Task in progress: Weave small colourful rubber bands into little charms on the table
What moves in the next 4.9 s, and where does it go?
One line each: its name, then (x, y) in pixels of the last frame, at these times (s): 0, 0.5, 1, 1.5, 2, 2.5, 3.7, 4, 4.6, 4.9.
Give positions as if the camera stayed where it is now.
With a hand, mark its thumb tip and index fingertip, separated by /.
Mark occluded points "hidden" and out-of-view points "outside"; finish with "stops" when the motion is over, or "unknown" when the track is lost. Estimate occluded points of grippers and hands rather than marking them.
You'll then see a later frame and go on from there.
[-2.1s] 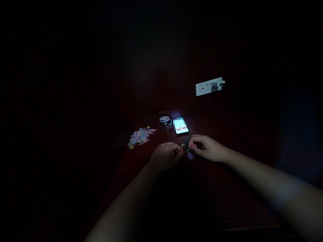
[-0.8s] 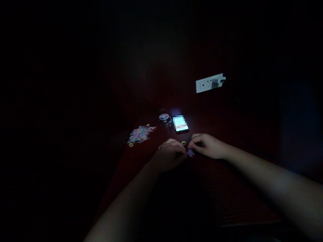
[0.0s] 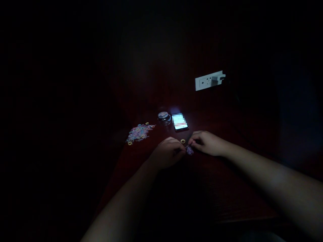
left hand: (186, 153)/(187, 153) (187, 160)/(190, 156) (186, 159)/(190, 156) (186, 158)/(190, 154) (186, 155)/(190, 152) (186, 156)/(190, 153) (186, 158)/(191, 154) (187, 160)/(193, 154) (159, 141)/(154, 136) (152, 139)/(152, 136)
right hand: (192, 145)/(189, 146) (194, 147)/(190, 148) (195, 149)/(192, 150) (195, 150)/(193, 150) (195, 149)/(195, 150) (195, 150)/(195, 152) (195, 147)/(195, 149) (195, 148)/(194, 150) (193, 143)/(194, 145) (193, 143)/(194, 145)

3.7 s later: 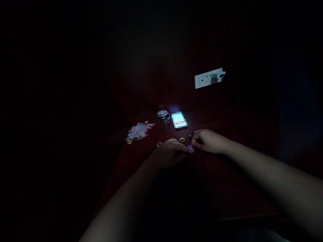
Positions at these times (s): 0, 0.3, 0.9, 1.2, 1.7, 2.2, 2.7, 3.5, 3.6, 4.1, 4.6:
bluish-purple band: hidden hidden hidden hidden hidden hidden (179, 139) (185, 143) stops
left hand: (185, 157)/(190, 153) (187, 159)/(192, 152) (158, 139)/(153, 134) (152, 138)/(152, 134) (150, 139)/(151, 137) (151, 137)/(152, 133) (178, 141)/(175, 140) (184, 146)/(184, 142) (183, 145)/(184, 143) stops
right hand: (195, 145)/(194, 147) (195, 146)/(194, 149) (193, 142)/(194, 144) (193, 141)/(194, 144) (193, 142)/(193, 144) (193, 142)/(193, 144) (187, 143)/(184, 140) (187, 143)/(187, 144) stops

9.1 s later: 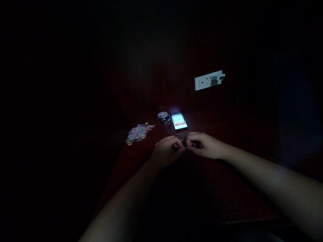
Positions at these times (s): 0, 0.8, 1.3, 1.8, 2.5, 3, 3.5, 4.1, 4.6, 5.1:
left hand: (184, 150)/(181, 149) (181, 148)/(180, 148) (182, 149)/(182, 148) (182, 150)/(182, 148) (182, 149)/(182, 149) (181, 149)/(180, 148) (156, 140)/(150, 137) (144, 139)/(146, 136) (147, 134)/(146, 133) (153, 134)/(151, 133)
right hand: (190, 149)/(191, 150) (190, 145)/(191, 147) (188, 145)/(188, 147) (190, 146)/(188, 148) (190, 146)/(188, 149) (190, 146)/(187, 149) (191, 142)/(187, 145) (193, 137)/(190, 140) stops

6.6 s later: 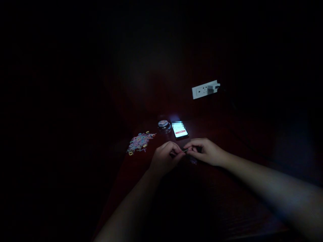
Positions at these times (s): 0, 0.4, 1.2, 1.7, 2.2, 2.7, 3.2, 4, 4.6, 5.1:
green band: (186, 152) (186, 151) (186, 150) (186, 150) (186, 152) (186, 153) (186, 153) (188, 152) (205, 149) (207, 152)
left hand: (183, 153)/(179, 154) (185, 154)/(180, 154) (183, 152)/(182, 151) (183, 152)/(182, 152) (183, 153)/(181, 153) (183, 154)/(181, 154) (183, 154)/(180, 154) (183, 155)/(181, 155) (174, 150)/(171, 150) (168, 148)/(167, 146)
right hand: (187, 152)/(184, 150) (188, 151)/(188, 152) (188, 150)/(188, 153) (189, 151)/(189, 154) (189, 152)/(189, 154) (188, 154)/(188, 155) (189, 151)/(190, 153) (192, 153)/(194, 154) (209, 147)/(209, 148) (208, 145)/(207, 147)

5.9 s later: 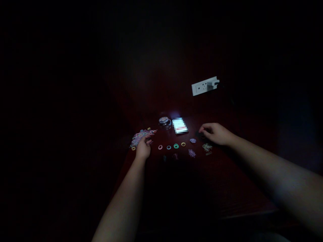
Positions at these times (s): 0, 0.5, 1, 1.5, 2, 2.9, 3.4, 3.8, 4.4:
left hand: (149, 143)/(151, 136) (150, 144)/(150, 142) (150, 143)/(151, 142) (151, 143)/(151, 141) (152, 143)/(152, 141) (153, 143)/(152, 138) (154, 142)/(155, 139) (153, 144)/(155, 140) (152, 144)/(154, 136)

